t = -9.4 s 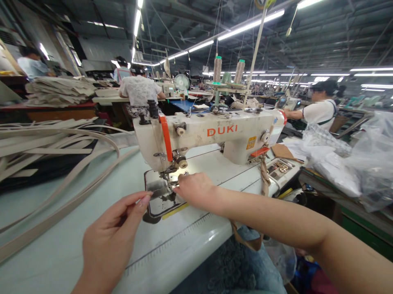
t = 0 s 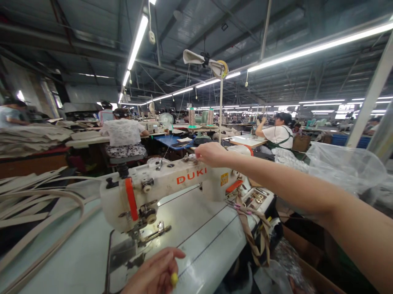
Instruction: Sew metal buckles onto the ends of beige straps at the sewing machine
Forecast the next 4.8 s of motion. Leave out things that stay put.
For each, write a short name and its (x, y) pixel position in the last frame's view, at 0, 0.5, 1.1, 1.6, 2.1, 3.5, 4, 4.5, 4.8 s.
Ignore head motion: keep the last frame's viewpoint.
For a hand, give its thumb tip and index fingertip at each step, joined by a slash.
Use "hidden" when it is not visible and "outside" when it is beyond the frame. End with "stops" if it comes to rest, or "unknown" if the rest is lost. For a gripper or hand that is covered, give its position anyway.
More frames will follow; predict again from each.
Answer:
right hand: (198, 158)/(196, 159) (194, 157)/(192, 159) (194, 158)/(193, 159) (195, 158)/(193, 159) (195, 157)/(192, 160) (191, 154)/(190, 157) (208, 216)/(208, 220) (185, 155)/(189, 153) (188, 145)/(190, 153)

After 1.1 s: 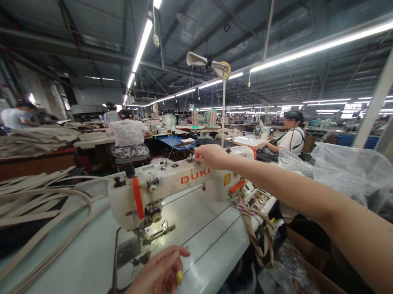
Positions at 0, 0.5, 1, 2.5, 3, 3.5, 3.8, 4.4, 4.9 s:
metal thread snips with pink handles: (242, 207) (242, 207) (242, 207) (242, 207) (242, 207) (242, 207) (242, 207) (237, 201) (243, 198)
tan fabric tether strap: (258, 235) (258, 235) (258, 235) (258, 235) (258, 235) (258, 235) (258, 235) (261, 228) (261, 227)
right hand: (197, 158)/(196, 159) (198, 158)/(196, 159) (198, 157)/(195, 159) (194, 154)/(193, 157) (212, 215)/(211, 219) (188, 155)/(192, 153) (191, 145)/(193, 153) (238, 203)/(239, 202) (240, 203)/(240, 202)

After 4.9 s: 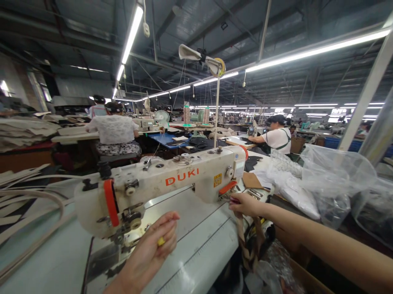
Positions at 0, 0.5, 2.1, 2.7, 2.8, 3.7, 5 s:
metal thread snips with pink handles: (233, 201) hidden (199, 219) (201, 218) stops
tan fabric tether strap: (250, 233) (237, 210) (209, 238) (208, 240) (207, 241) (208, 242) (204, 248)
left hand: (176, 221)/(178, 219) (176, 220)/(178, 220) outside (47, 286)/(58, 268) outside/(52, 272) outside unknown
right hand: (230, 206)/(230, 205) (189, 153)/(201, 164) (199, 222)/(204, 224) (201, 219)/(206, 223) (201, 219)/(206, 223) (202, 220)/(207, 224) (204, 220)/(207, 216)

